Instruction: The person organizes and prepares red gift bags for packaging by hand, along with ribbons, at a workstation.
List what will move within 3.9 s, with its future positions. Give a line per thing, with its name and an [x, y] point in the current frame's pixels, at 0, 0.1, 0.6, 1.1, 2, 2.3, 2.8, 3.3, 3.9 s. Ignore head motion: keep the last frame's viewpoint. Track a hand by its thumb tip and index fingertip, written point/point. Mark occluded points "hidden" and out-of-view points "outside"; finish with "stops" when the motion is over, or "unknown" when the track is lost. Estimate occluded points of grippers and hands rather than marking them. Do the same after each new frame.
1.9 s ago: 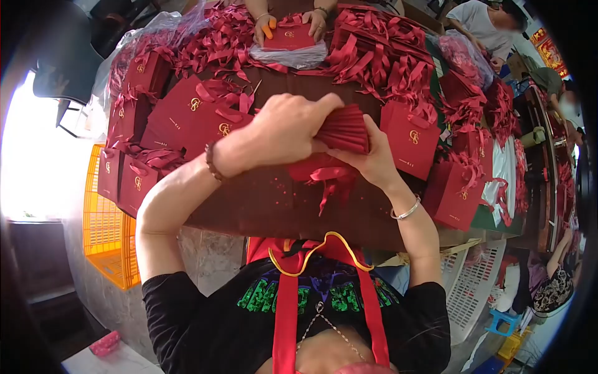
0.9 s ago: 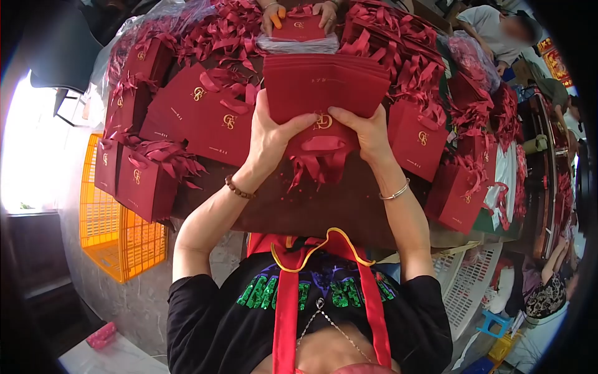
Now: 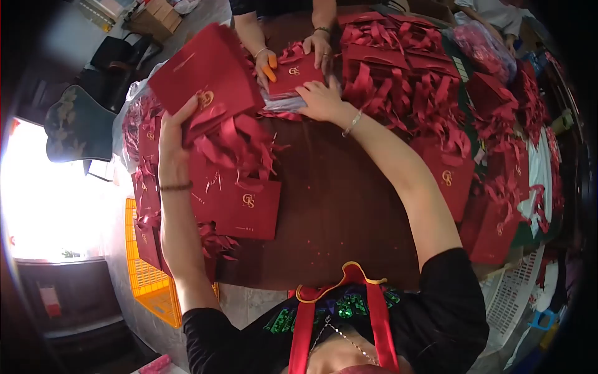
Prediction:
stack of red gift bags with ribbon handles: [210, 92] [229, 71] [289, 65] [293, 66] [294, 68] [291, 71] [286, 70] [291, 70] [286, 78]
left hand: [192, 98]/[195, 91] [214, 75]/[218, 71] [279, 64]/[282, 64] [280, 64]/[282, 64] [285, 68]/[285, 69] [282, 69]/[270, 78] [286, 70]/[264, 77] [285, 76]/[272, 82] [277, 78]/[273, 90]
right hand: [297, 109]/[297, 86] [303, 116]/[300, 93] [313, 119]/[309, 99] [312, 119]/[311, 102] [323, 124]/[319, 118] [311, 94]/[310, 84] [303, 68]/[309, 60] [307, 68]/[314, 61] [290, 82]/[304, 67]

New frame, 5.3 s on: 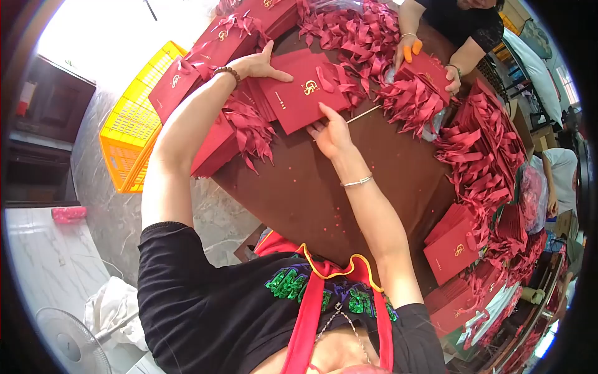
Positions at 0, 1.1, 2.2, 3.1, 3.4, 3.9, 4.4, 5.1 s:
stack of red gift bags with ribbon handles: [297, 92] [317, 88] [391, 200] [351, 184] [364, 185] [395, 169] [396, 169] [394, 161]
left hand: [288, 81]/[270, 41] [306, 82]/[308, 32] [360, 211]/[413, 165] [314, 225]/[302, 119] [346, 214]/[320, 128] [378, 180]/[368, 121] [383, 188]/[374, 121] [391, 172]/[379, 131]
right hand: [318, 103]/[314, 100] [332, 105]/[323, 94] [438, 211]/[432, 180] [370, 209]/[390, 167] [373, 209]/[404, 156] [437, 174]/[445, 155] [467, 183]/[445, 149] [401, 182]/[432, 160]

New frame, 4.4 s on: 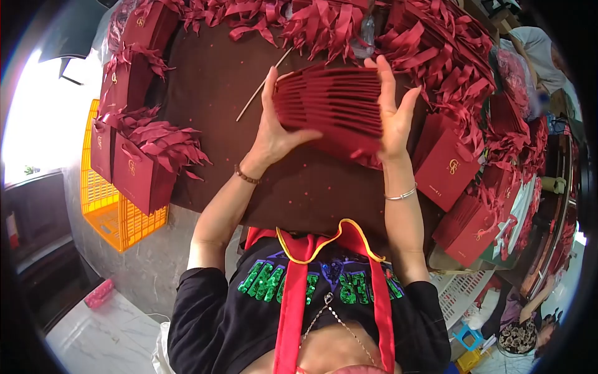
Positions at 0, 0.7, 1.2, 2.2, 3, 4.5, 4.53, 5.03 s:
stack of red gift bags with ribbon handles: [329, 108] [327, 99] [340, 102] [348, 121] [350, 117] [376, 110] [378, 114] [347, 125]
left hand: [321, 136]/[270, 71] [323, 114]/[288, 77] [295, 65]/[320, 69] [336, 130]/[350, 80] [326, 116]/[336, 93] [360, 125]/[350, 86] [363, 131]/[351, 90] [329, 145]/[313, 108]
right hand: [421, 90]/[376, 59] [339, 121]/[366, 78] [343, 124]/[375, 80] [348, 132]/[370, 100] [374, 83]/[382, 52] [354, 153]/[357, 142] [359, 152]/[360, 138] [372, 134]/[364, 116]

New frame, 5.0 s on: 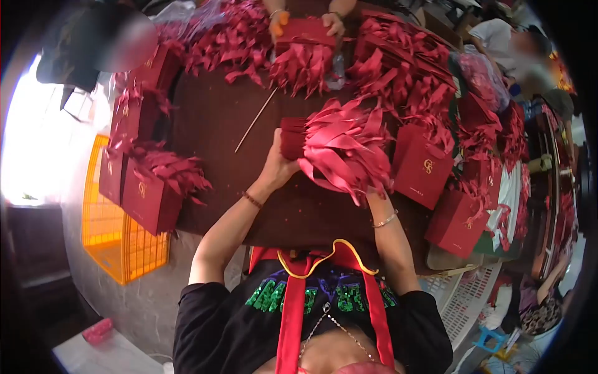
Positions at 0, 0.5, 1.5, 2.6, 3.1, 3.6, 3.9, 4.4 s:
stack of red gift bags with ribbon handles: [327, 145] [331, 153] [322, 138] [321, 138] [318, 125] [327, 117] [318, 131] [324, 130]
left hand: [314, 162]/[297, 133] [316, 175]/[291, 122] [304, 147]/[289, 114] [323, 119]/[317, 122] [311, 108]/[312, 109] [299, 132]/[293, 99] [296, 145]/[288, 117] [291, 109]/[291, 96]
right hand: [350, 150]/[342, 137] [351, 146]/[340, 137] [339, 138]/[333, 128] [342, 129]/[329, 123] [345, 124]/[333, 123] [347, 121]/[335, 116] [340, 142]/[331, 126] [336, 134]/[332, 115]

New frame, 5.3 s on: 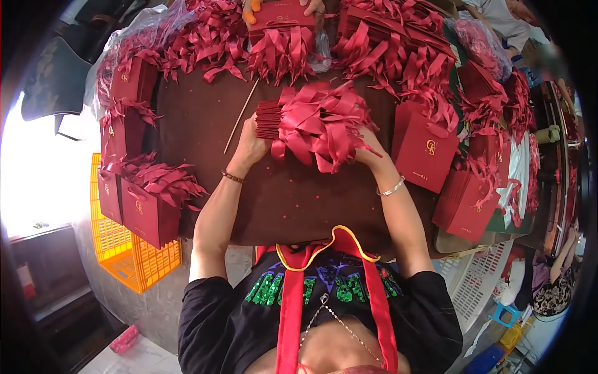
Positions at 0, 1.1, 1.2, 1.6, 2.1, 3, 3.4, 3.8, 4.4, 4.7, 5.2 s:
stack of red gift bags with ribbon handles: [308, 122] [293, 120] [294, 120] [291, 124] [292, 122] [296, 124] [300, 122] [306, 124] [307, 119] [300, 104] [294, 111]
left hand: [277, 128]/[276, 117] [280, 134]/[284, 114] [282, 138]/[283, 112] [260, 110]/[272, 97] [262, 108]/[272, 107] [272, 144]/[275, 112] [298, 134]/[287, 108] [295, 129]/[286, 109] [295, 127]/[285, 109] [285, 111]/[279, 94] [272, 132]/[273, 88]
right hand: [333, 143]/[327, 126] [303, 122]/[299, 97] [303, 122]/[300, 95] [304, 125]/[299, 98] [309, 120]/[297, 95] [311, 119]/[296, 98] [315, 124]/[303, 73] [328, 124]/[326, 103] [332, 113]/[322, 99] [321, 93]/[316, 88] [318, 100]/[314, 93]

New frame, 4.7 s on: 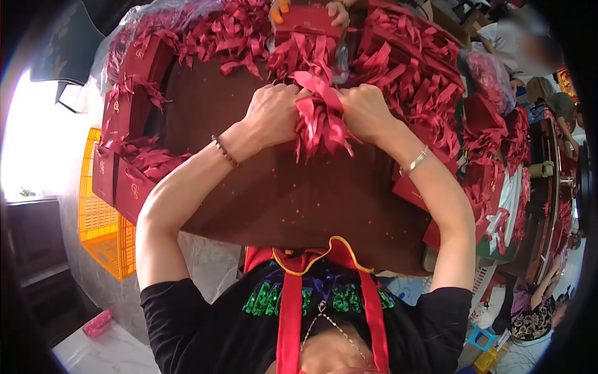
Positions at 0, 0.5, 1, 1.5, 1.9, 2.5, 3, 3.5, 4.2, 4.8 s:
stack of red gift bags with ribbon handles: [320, 112] [313, 118] [312, 120] [317, 106] [324, 132] [314, 126] [307, 137] [317, 142] [353, 6] [310, 4]
left hand: [304, 117]/[301, 99] [290, 135]/[299, 92] [306, 144]/[286, 105] [306, 123]/[295, 97] [311, 132]/[313, 120] [286, 126]/[290, 108] [280, 145]/[291, 126] [295, 145]/[294, 121] outside outside
right hand: [341, 105]/[337, 99] [337, 111]/[334, 104] [340, 112]/[329, 101] [348, 99]/[339, 87] [337, 105]/[340, 84] [352, 128]/[336, 113] [328, 149]/[344, 123] [332, 141]/[339, 122] [362, 16]/[337, 14] [316, 3]/[320, 7]

